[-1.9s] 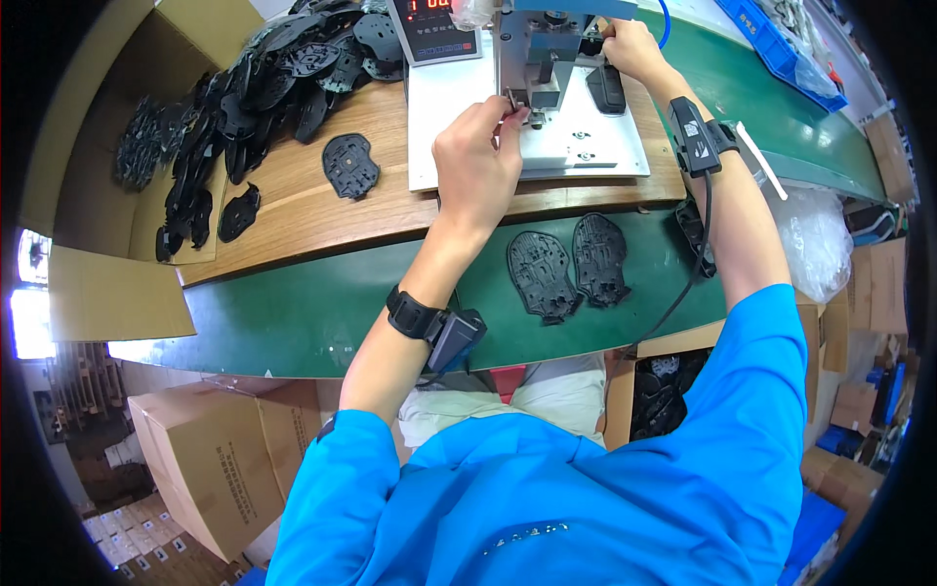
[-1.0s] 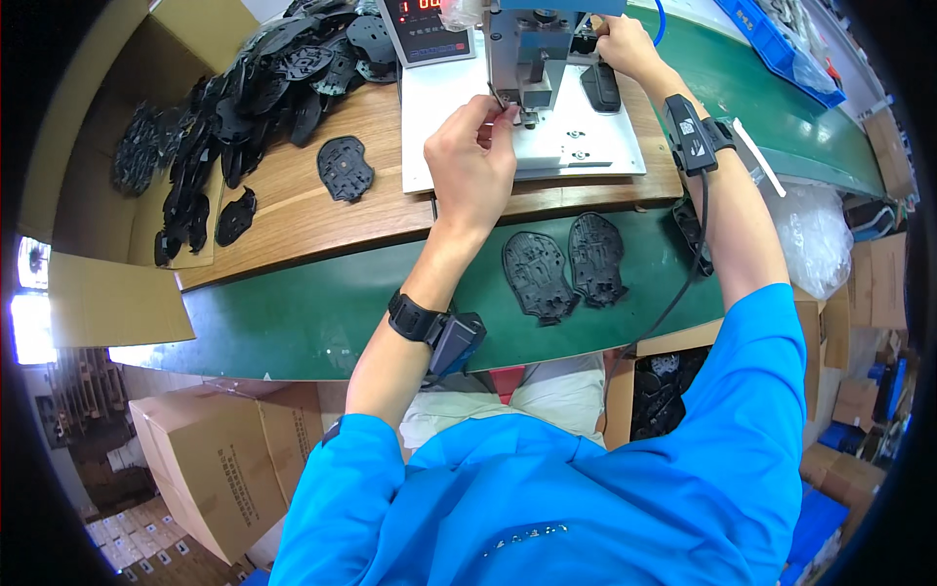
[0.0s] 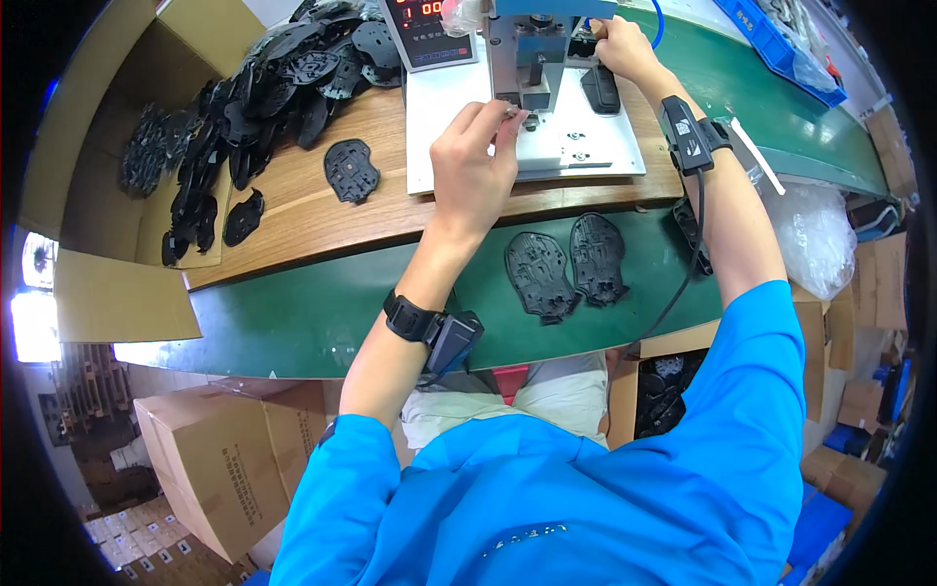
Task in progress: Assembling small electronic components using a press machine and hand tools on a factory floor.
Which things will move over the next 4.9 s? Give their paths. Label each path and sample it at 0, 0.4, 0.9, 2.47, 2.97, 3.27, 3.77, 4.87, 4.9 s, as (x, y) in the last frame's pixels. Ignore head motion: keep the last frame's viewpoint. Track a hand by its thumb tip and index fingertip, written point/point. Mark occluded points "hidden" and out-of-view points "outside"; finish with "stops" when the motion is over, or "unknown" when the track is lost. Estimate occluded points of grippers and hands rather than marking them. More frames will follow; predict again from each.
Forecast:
thin dark hex key: (511, 113) (513, 119) (514, 119) (477, 114) (494, 109) (523, 99) (463, 122) (491, 107) (491, 107)
left hand: (515, 117)/(513, 112) (510, 129)/(510, 120) (507, 130)/(508, 124) (488, 117)/(484, 130) (509, 114)/(507, 126) (534, 112)/(528, 117) (468, 114)/(466, 114) (491, 90)/(499, 101) (491, 90)/(499, 100)
right hand: (608, 39)/(590, 19) (609, 35)/(586, 2) (612, 35)/(590, 2) (588, 32)/(565, 8) (613, 39)/(601, 25) (602, 42)/(592, 33) (609, 40)/(586, 11) stops

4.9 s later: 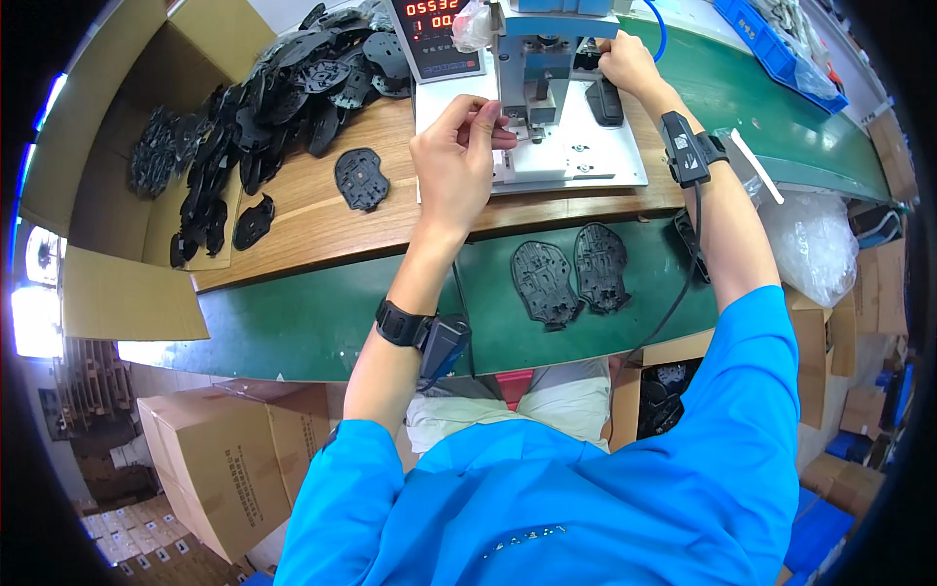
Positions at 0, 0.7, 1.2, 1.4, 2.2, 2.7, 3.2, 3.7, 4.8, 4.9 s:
thin dark hex key: (495, 120) (496, 123) (510, 120) (513, 119) (502, 124) (481, 129) (512, 127) (518, 133) (488, 141) (487, 137)
left hand: (495, 104)/(502, 114) (493, 99)/(505, 111) (507, 106)/(509, 116) (513, 107)/(513, 117) (500, 100)/(505, 111) (483, 106)/(492, 116) (507, 115)/(507, 116) (507, 131)/(507, 129) (468, 140)/(473, 139) (468, 138)/(474, 136)
right hand: (609, 54)/(587, 22) (609, 52)/(588, 22) (611, 54)/(587, 23) (612, 55)/(589, 24) (611, 53)/(587, 23) (608, 53)/(599, 41) (610, 52)/(587, 21) (608, 54)/(600, 45) (609, 51)/(592, 26) (610, 49)/(588, 19)

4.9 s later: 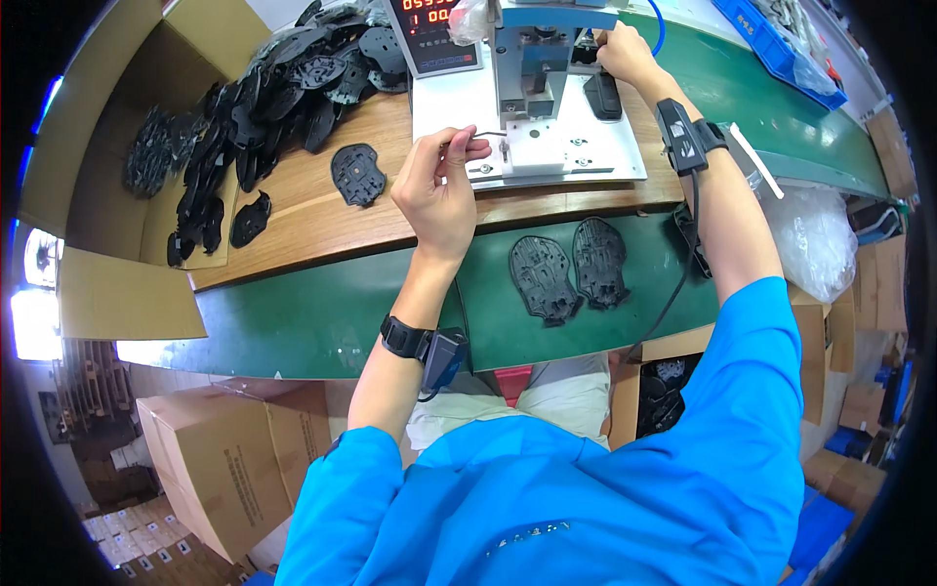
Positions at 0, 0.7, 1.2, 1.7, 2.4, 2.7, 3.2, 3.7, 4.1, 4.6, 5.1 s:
thin dark hex key: (482, 133) (513, 126) (482, 191) (360, 356) (398, 333) (358, 251) (269, 177) (268, 213) (260, 193) (332, 131) (344, 223)
left hand: (463, 135)/(469, 133) (504, 125)/(507, 121) (456, 185)/(461, 185) (358, 350)/(376, 345) (334, 318)/(351, 334) (303, 192)/(300, 196) (321, 212)/(321, 213) (253, 201)/(264, 199) (247, 181)/(265, 181) (271, 115)/(276, 113) outside
right hand: (606, 44)/(583, 14) (603, 47)/(581, 18) (605, 49)/(581, 19) (651, 226)/(631, 205) (412, 357)/(430, 371) (364, 273)/(378, 309) (244, 209)/(240, 247) (264, 224)/(280, 236) (254, 194)/(268, 204) (329, 144)/(328, 146) (355, 234)/(354, 218)

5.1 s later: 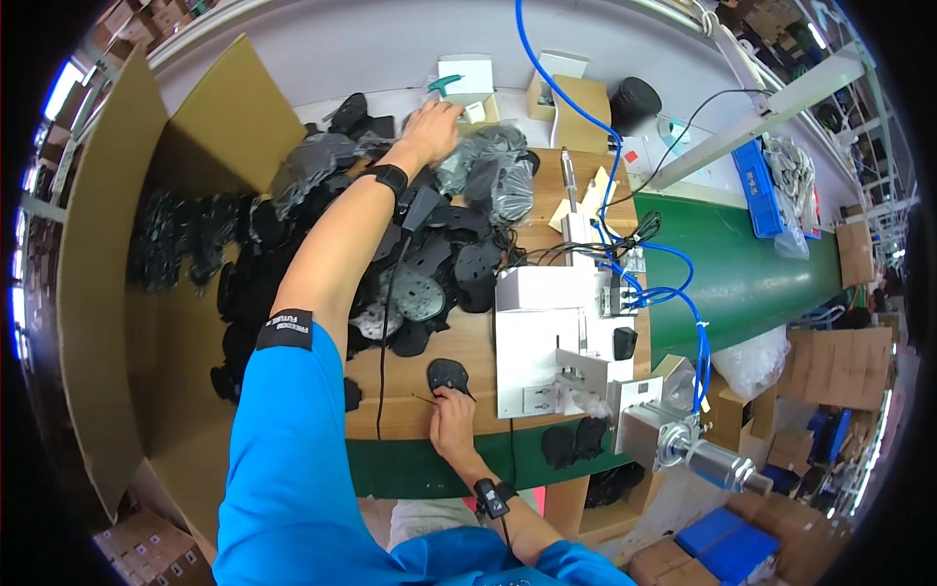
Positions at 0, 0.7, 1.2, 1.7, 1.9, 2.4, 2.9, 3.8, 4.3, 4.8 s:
thin dark hex key: (427, 400) (513, 476) (587, 528) (689, 464) (672, 440) (647, 309) (651, 257) hidden hidden hidden
small knife with cream handle: hidden (416, 114) (469, 429) (497, 434) (483, 425) (473, 411) (479, 423) (502, 411) (546, 382) (553, 376)
left hand: (450, 127)/(459, 110) (413, 133)/(411, 128) (484, 442)/(483, 430) (495, 442)/(495, 431) (483, 432)/(481, 423) (474, 415)/(475, 416) (480, 427)/(480, 427) (500, 415)/(495, 409) (550, 390)/(541, 378) (557, 385)/(550, 370)
right hand: (437, 408)/(438, 399) (467, 457)/(462, 451) (568, 533)/(571, 532) (680, 456)/(663, 461) (667, 430)/(653, 419) (641, 324)/(639, 304) (645, 263)/(641, 244) (642, 248)/(636, 224) (641, 249)/(635, 223) (644, 253)/(640, 238)

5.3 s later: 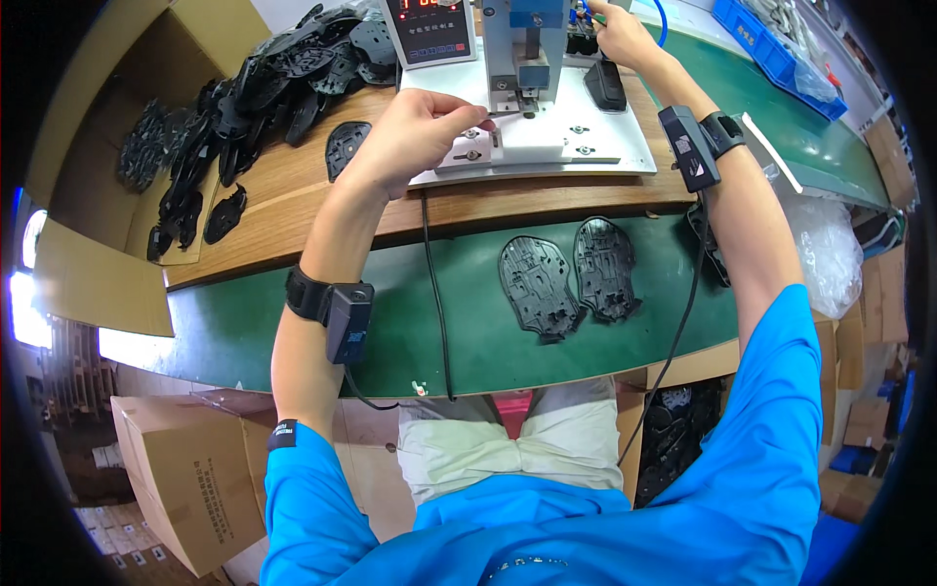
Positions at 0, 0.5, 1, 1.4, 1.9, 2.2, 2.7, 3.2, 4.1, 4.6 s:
left hand: (483, 112)/(486, 128) (473, 115)/(489, 128) (476, 116)/(489, 132) (476, 119)/(493, 134) (469, 118)/(484, 132) (468, 119)/(482, 131) (472, 120)/(485, 131) (476, 118)/(490, 131) (473, 120)/(485, 129) (465, 128)/(470, 137)

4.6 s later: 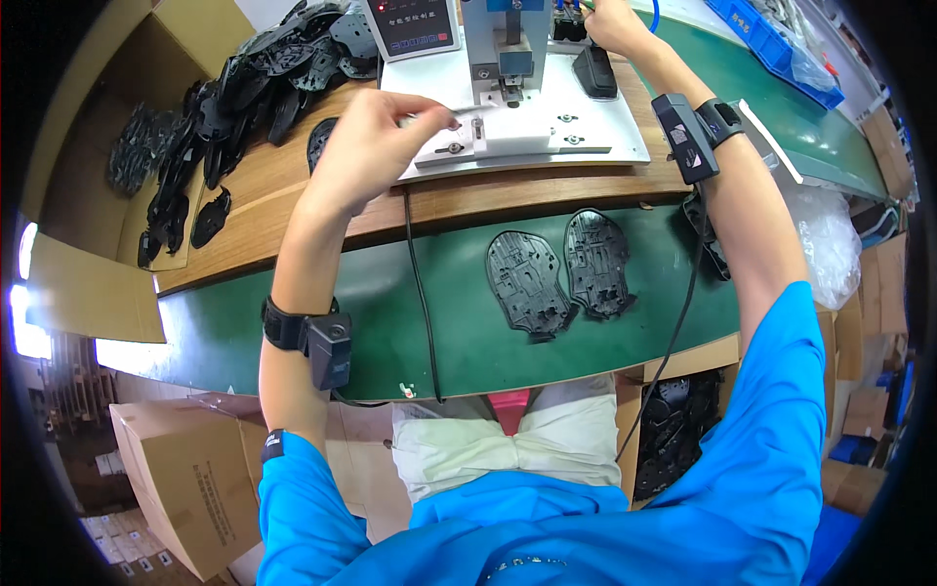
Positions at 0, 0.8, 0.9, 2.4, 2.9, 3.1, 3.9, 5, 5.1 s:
small knife with cream handle: (449, 114) (465, 103) (465, 104) (460, 113) (474, 106) (466, 111) (471, 114) (476, 108) (481, 107)
left hand: (445, 120)/(451, 129) (462, 113)/(458, 96) (462, 113)/(459, 95) (458, 110)/(462, 119) (466, 105)/(476, 117) (460, 107)/(474, 118) (463, 113)/(480, 124) (481, 114)/(469, 136) (482, 115)/(472, 135)
right hand: (582, 2)/outside (584, 2)/outside (584, 2)/outside (598, 9)/outside (603, 8)/outside (588, 6)/outside (597, 8)/outside (585, 15)/outside (586, 16)/outside

